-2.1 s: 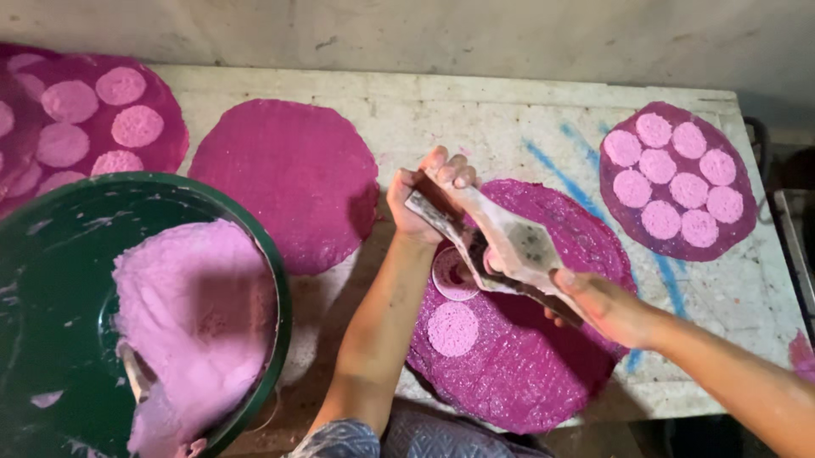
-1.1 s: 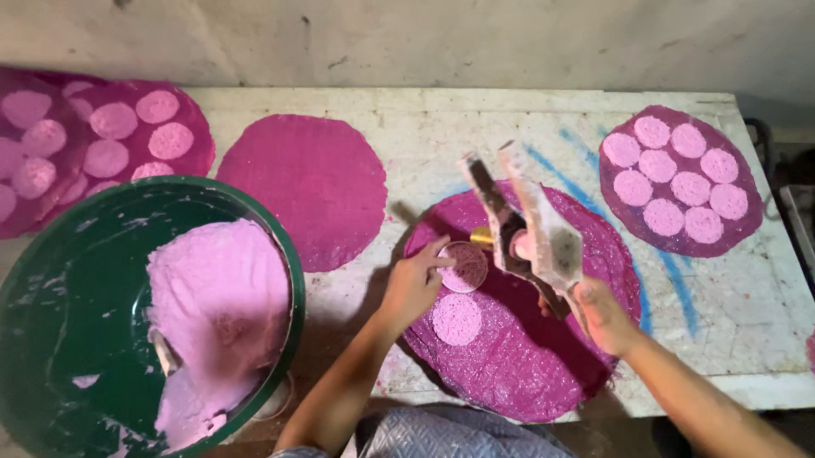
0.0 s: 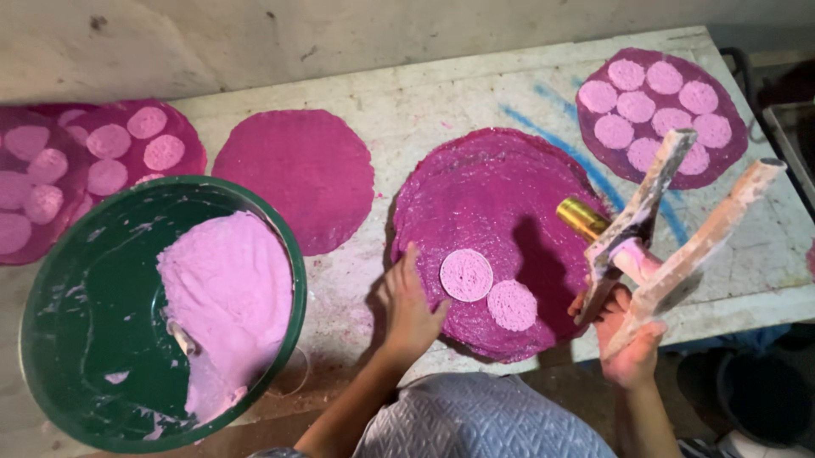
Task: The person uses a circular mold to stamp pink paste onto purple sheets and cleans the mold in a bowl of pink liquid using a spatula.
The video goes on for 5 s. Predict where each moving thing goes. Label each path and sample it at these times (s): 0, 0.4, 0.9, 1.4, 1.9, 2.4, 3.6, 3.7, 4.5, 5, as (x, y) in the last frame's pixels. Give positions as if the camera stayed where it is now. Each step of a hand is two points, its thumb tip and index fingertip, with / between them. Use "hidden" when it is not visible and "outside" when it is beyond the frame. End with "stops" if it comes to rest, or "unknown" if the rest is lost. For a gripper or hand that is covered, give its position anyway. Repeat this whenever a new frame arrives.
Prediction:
wooden dough press with brass nozzle: (633, 258) (634, 267) (632, 259) (496, 240) (430, 215) (442, 209) (436, 200) (439, 200) (612, 186) (513, 204)
white ring mold: (466, 275) (470, 275) (443, 234) (434, 242) (434, 242) (434, 242) (434, 242) (434, 242) (466, 195) (470, 205)
left hand: (451, 301)/(404, 244) (482, 303)/(440, 238) (461, 264)/(414, 205) (394, 188)/(437, 162) (316, 170)/(340, 172) (348, 170)/(363, 170) (337, 140)/(366, 139) (339, 146)/(377, 141) (465, 225)/(460, 164) (434, 129)/(463, 124)
right hand: (667, 336)/(592, 292) (665, 343)/(592, 297) (666, 334)/(591, 293) (568, 265)/(525, 284) (479, 210)/(497, 258) (481, 210)/(508, 245) (477, 207)/(493, 235) (486, 214)/(487, 231) (663, 233)/(590, 227) (568, 206)/(550, 243)

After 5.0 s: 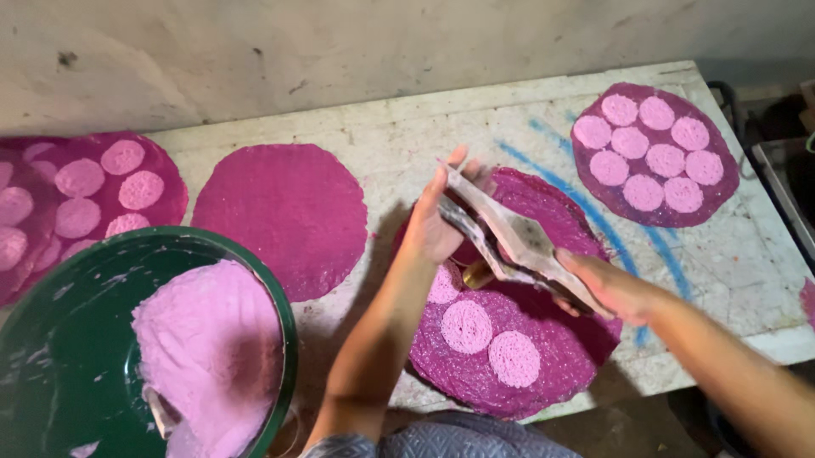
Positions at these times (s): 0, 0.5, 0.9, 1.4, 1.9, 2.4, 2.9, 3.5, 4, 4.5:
wooden dough press with brass nozzle: (512, 248) (471, 227) (479, 210) (511, 198) (482, 402) outside (36, 438) outside outside outside
wooden-handled spatula: (159, 410) (159, 410) (159, 410) (159, 410) (159, 410) (159, 410) (141, 398) (122, 385) (136, 407) outside
left hand: (429, 173)/(459, 166) (388, 174)/(397, 189) (398, 164)/(406, 177) (424, 160)/(440, 162) (408, 301)/(428, 266) (185, 412)/(206, 388) outside (8, 436)/outside (14, 434)/outside (15, 425)/outside
right hand: (569, 249)/(551, 284) (509, 222)/(531, 257) (513, 215)/(524, 231) (555, 208)/(563, 224) outside/(566, 361) outside (13, 418)/outside (163, 382)/(157, 367) (146, 411)/(170, 403) outside/(153, 456)

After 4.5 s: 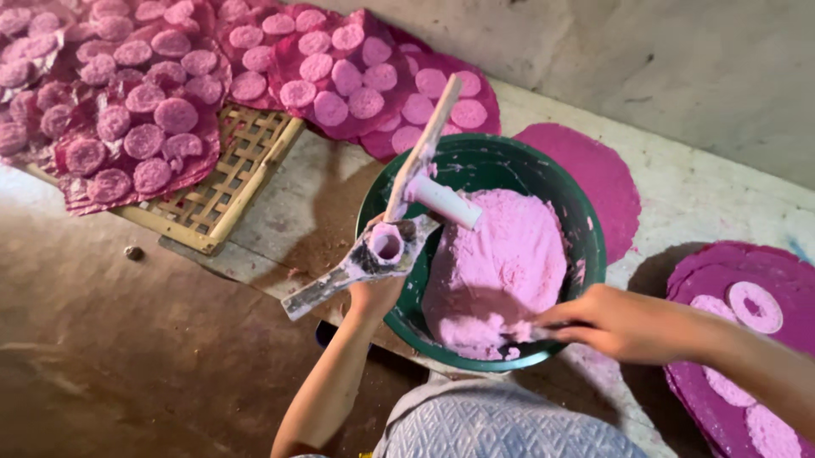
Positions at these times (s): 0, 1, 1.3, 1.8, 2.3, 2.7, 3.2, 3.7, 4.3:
wooden dough press with brass nozzle: (395, 226) (454, 242) (486, 264) (497, 255) (498, 251) (466, 202) (471, 183) (455, 209) (397, 178)
wooden-handled spatula: (525, 332) (546, 263) (536, 277) (531, 274) (526, 273) (522, 229) (514, 243) (595, 200) (531, 271)
left hand: (419, 241)/(404, 220) (467, 261)/(457, 227) (490, 283)/(494, 256) (497, 283)/(504, 244) (504, 262)/(515, 218) (466, 210)/(452, 160) (477, 204)/(465, 163) (431, 254)/(442, 234) (429, 235)/(435, 207)
right hand: (556, 334)/(530, 322) (636, 295)/(603, 270) (564, 308)/(551, 287) (567, 299)/(555, 279) (571, 302)/(558, 276) (544, 270)/(536, 232) (535, 272)/(530, 248) (632, 230)/(625, 203) (559, 292)/(554, 277)

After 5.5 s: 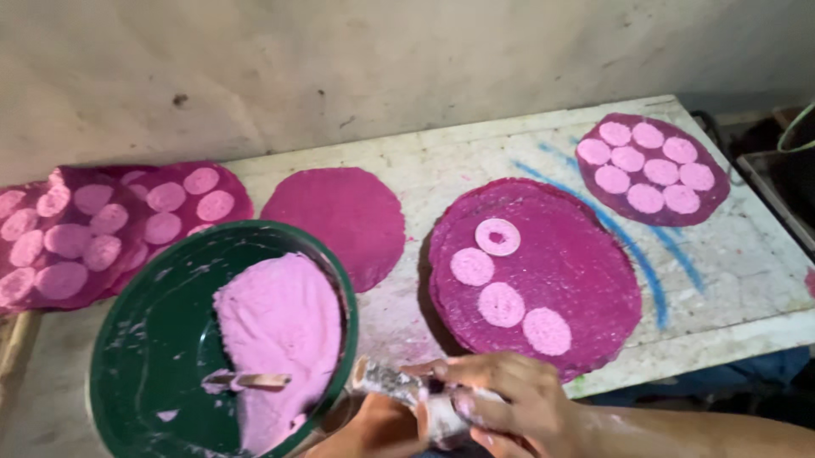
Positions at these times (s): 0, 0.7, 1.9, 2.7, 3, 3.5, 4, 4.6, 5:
wooden dough press with brass nozzle: (418, 401) (556, 260) (544, 220) (704, 272) (692, 280) (692, 290) (654, 260) (514, 259) (479, 254)
white ring mold: (498, 237) (498, 237) (498, 237) (498, 237) (498, 237) (505, 307) (473, 265) (466, 272) (466, 272)
stack of round purple sheets: (535, 280) (535, 280) (535, 280) (525, 287) stops
left hand: (452, 399)/(460, 383) (471, 194)/(507, 154) (439, 151)/(464, 152) (428, 296)/(418, 283) (446, 333)/(410, 301) (511, 336)/(508, 268) (484, 280)/(460, 230) (418, 204)/(436, 204) (385, 207)/(398, 210)
right hand: (477, 419)/(460, 380) (625, 261)/(582, 287) (608, 240)/(547, 249) (715, 345)/(644, 285) (696, 354)/(638, 289) (695, 361)/(634, 303) (669, 330)/(602, 283) (566, 259)/(552, 296) (518, 254)/(543, 299)

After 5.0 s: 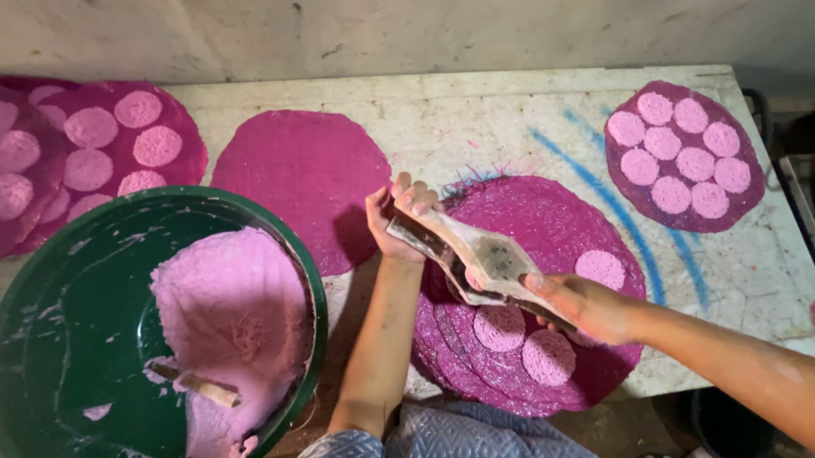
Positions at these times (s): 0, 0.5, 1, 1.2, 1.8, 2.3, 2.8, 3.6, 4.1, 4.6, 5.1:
wooden dough press with brass nozzle: (488, 267) (494, 246) (498, 250) (494, 253) (565, 253) (731, 328) (659, 311) (574, 280) (566, 266) (577, 262) (573, 281)
white ring mold: (466, 281) (466, 281) (466, 281) (466, 281) (473, 278) (533, 271) (564, 301) stops
left hand: (381, 192)/(397, 198) (394, 174)/(410, 181) (395, 184)/(416, 186) (398, 176)/(416, 180) (467, 288)/(463, 218) (519, 301)/(529, 223) (596, 282)/(592, 229) (472, 213)/(489, 231) (471, 195)/(490, 214) (481, 194)/(499, 211) (484, 224)/(509, 220)
right hand: (535, 275)/(552, 325) (537, 266)/(543, 292) (538, 265)/(552, 303) (540, 265)/(546, 301) (614, 321)/(560, 306) (755, 405)/(692, 363) (721, 376)/(651, 369) (621, 285)/(629, 324) (611, 278)/(607, 301) (629, 269)/(626, 289) (628, 296)/(604, 301)

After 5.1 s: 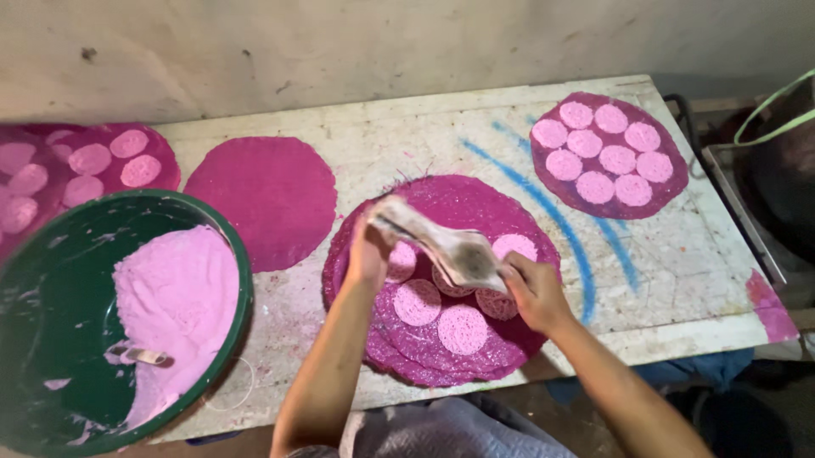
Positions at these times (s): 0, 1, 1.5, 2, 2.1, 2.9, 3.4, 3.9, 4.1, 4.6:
wooden dough press with brass nozzle: (463, 258) (628, 290) (491, 338) (282, 452) outside outside outside outside outside (20, 379)
white ring mold: (455, 275) (455, 269) (440, 232) stops
wooden-handled spatula: (140, 355) (140, 355) (140, 355) (140, 355) (140, 355) (138, 345) (170, 352) (174, 399) (139, 378) (51, 376)
left hand: (378, 213)/(403, 209) (464, 296)/(447, 234) (509, 364)/(519, 350) outside/(315, 445) outside/(240, 441) outside outside outside (13, 375)/outside (40, 392)/(29, 351)
right hand: (508, 267)/(503, 279) (654, 335)/(604, 331) (554, 395)/(560, 352) outside outside (127, 381)/(117, 351) (165, 362)/(154, 347) (164, 404)/(153, 405) (108, 396)/(111, 379) (21, 400)/(26, 385)

